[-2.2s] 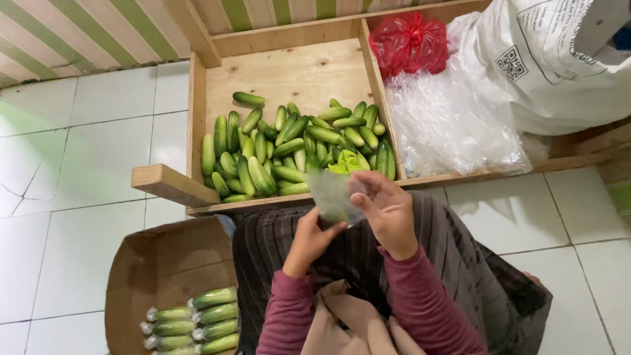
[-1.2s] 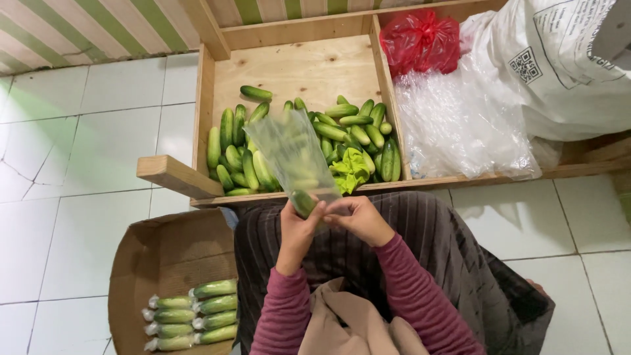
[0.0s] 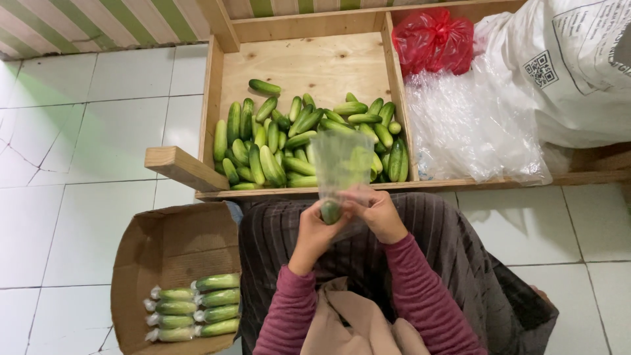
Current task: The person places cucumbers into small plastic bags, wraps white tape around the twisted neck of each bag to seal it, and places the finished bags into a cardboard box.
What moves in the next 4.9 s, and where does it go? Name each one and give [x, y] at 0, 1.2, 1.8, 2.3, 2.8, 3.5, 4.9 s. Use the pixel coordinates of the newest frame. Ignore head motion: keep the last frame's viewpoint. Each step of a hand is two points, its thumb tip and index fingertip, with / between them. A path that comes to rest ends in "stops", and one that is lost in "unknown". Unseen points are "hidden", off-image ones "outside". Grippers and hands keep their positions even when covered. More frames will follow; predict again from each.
cucumber in a small clear plastic bag: [331, 209] [323, 211] [325, 213] [323, 218] [328, 216] [330, 208] [344, 224]
left hand: [353, 215]/[344, 208] [352, 208]/[347, 201] [341, 209]/[328, 188] [322, 202]/[322, 192] [278, 158]/[290, 158] [342, 209]/[336, 191] [359, 230]/[352, 219]
right hand: [340, 202]/[338, 194] [350, 214]/[347, 195] [334, 212]/[338, 212] [328, 216]/[332, 212] [335, 217]/[338, 212] [340, 208]/[343, 202] [384, 180]/[384, 176]

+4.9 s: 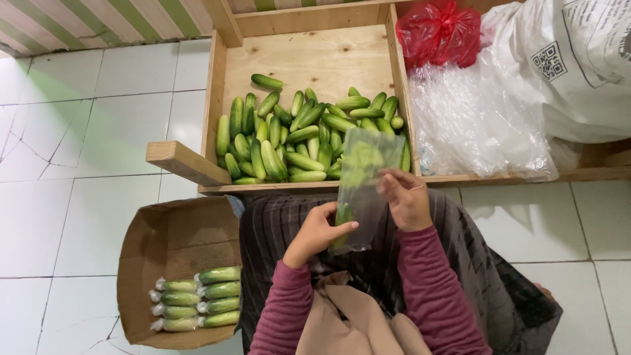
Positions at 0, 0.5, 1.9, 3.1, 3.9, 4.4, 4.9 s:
cucumber in a small clear plastic bag: [345, 219] [348, 224] [323, 197] [324, 191] [313, 195] [317, 194] [312, 204]
left hand: [360, 225]/[353, 214] [360, 232]/[353, 223] [334, 190]/[326, 180] [331, 185]/[321, 176] [323, 184]/[315, 179] [344, 193]/[329, 184] [331, 192]/[326, 183]
right hand: [386, 175]/[386, 171] [414, 167]/[408, 158] [335, 200]/[341, 194] [338, 197]/[337, 188] [317, 223]/[323, 197] [322, 217]/[332, 206] [323, 223]/[321, 214]

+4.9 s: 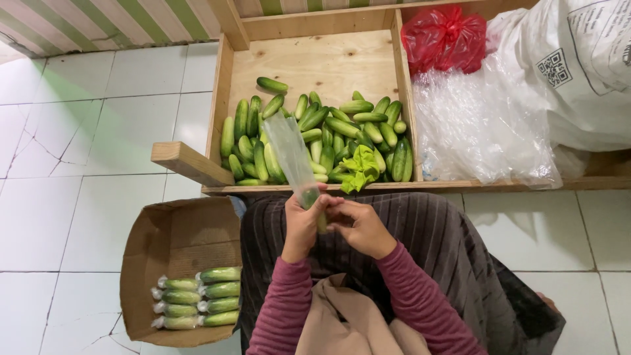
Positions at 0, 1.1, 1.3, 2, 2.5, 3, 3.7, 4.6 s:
cucumber in a small clear plastic bag: [314, 205] [356, 222] [358, 228] [348, 221] [359, 233] [358, 240] [344, 236] [342, 239]
left hand: [332, 194]/[328, 185] [378, 234]/[372, 220] [380, 240]/[371, 232] [367, 223]/[359, 229] [377, 243]/[368, 244] [379, 253]/[379, 241] [360, 237]/[351, 245] [336, 216]/[338, 211]
right hand: [324, 224]/[322, 216] [385, 180]/[385, 183] [391, 181]/[389, 185] [335, 212]/[342, 201] [386, 177]/[379, 182] [363, 214]/[356, 227] [392, 204]/[385, 209] [378, 194]/[384, 186]

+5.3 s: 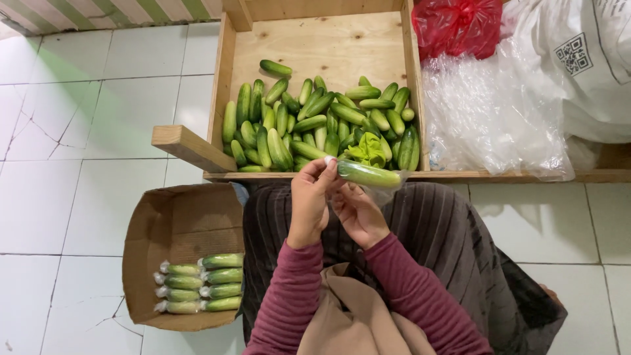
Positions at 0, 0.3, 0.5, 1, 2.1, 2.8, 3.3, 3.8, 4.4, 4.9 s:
cucumber in a small clear plastic bag: [367, 175] [358, 173] [352, 176] [348, 183] [333, 203] [379, 247] [351, 185] [340, 191] [352, 202] [352, 196]
left hand: [333, 161]/[335, 160] [323, 163]/[324, 162] [315, 164]/[317, 162] [316, 170]/[316, 171] [323, 176]/[317, 175] [364, 211]/[361, 204] [323, 171]/[321, 174] [335, 184]/[334, 181] [350, 186]/[345, 185] [350, 186]/[347, 184]
right hand: [343, 181]/[344, 184] [357, 181]/[344, 181] [372, 177]/[353, 182] [372, 174]/[379, 168] [380, 169]/[388, 145] [358, 202]/[358, 186] [327, 200]/[328, 208] [340, 192]/[335, 189] [354, 188]/[356, 185] [354, 189]/[354, 189]

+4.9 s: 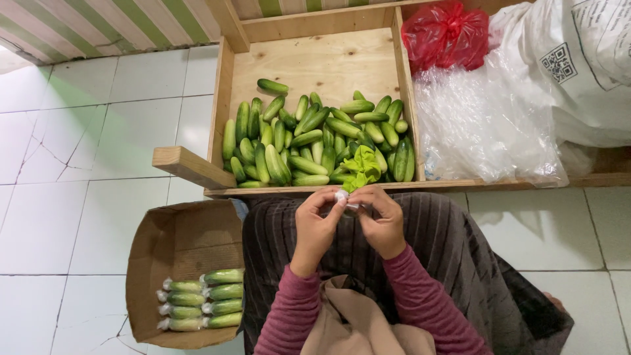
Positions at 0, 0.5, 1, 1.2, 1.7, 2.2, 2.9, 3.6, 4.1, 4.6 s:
cucumber in a small clear plastic bag: [348, 209] [352, 211] [359, 228] [348, 230] [353, 238] [342, 241] [360, 226] [340, 236] [345, 248] [353, 244]
left hand: [346, 200]/[343, 197] [359, 212]/[350, 203] [353, 218]/[348, 212] [343, 212]/[341, 207] [348, 212]/[345, 206] [344, 208]/[342, 203] [353, 209]/[352, 200] [343, 205]/[343, 200] [342, 211]/[343, 208] [359, 218]/[358, 200]
right hand: [350, 202]/[349, 202] [351, 207]/[355, 204] [355, 217]/[359, 206] [354, 214]/[351, 205] [352, 214]/[358, 206] [348, 216]/[351, 205] [356, 205]/[355, 197] [356, 207]/[350, 204] [351, 211]/[346, 203] [358, 201]/[350, 201]

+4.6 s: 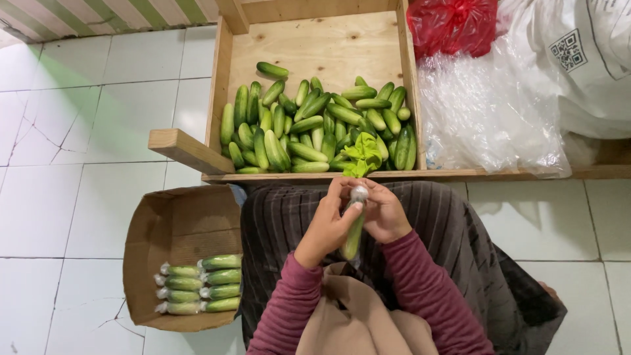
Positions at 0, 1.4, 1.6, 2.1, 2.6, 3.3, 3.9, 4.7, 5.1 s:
cucumber in a small clear plastic bag: [353, 229] [319, 194] [311, 200] [212, 256] [212, 252] [200, 261] [193, 264] stops
left hand: [361, 203]/[359, 184] [263, 195]/[267, 189] [238, 218]/[241, 212] [216, 263]/[208, 257] [220, 275]/[204, 269] [226, 276]/[206, 268] [226, 275]/[195, 267] [300, 191]/[297, 178] [344, 187]/[345, 179]
right hand: [360, 185]/[351, 186] [346, 198]/[338, 191] [339, 200]/[330, 197] [236, 246]/[236, 243] [222, 249]/[222, 243] [219, 260]/[212, 256] [215, 263]/[213, 249] [372, 179]/[369, 169] [363, 188]/[371, 161]

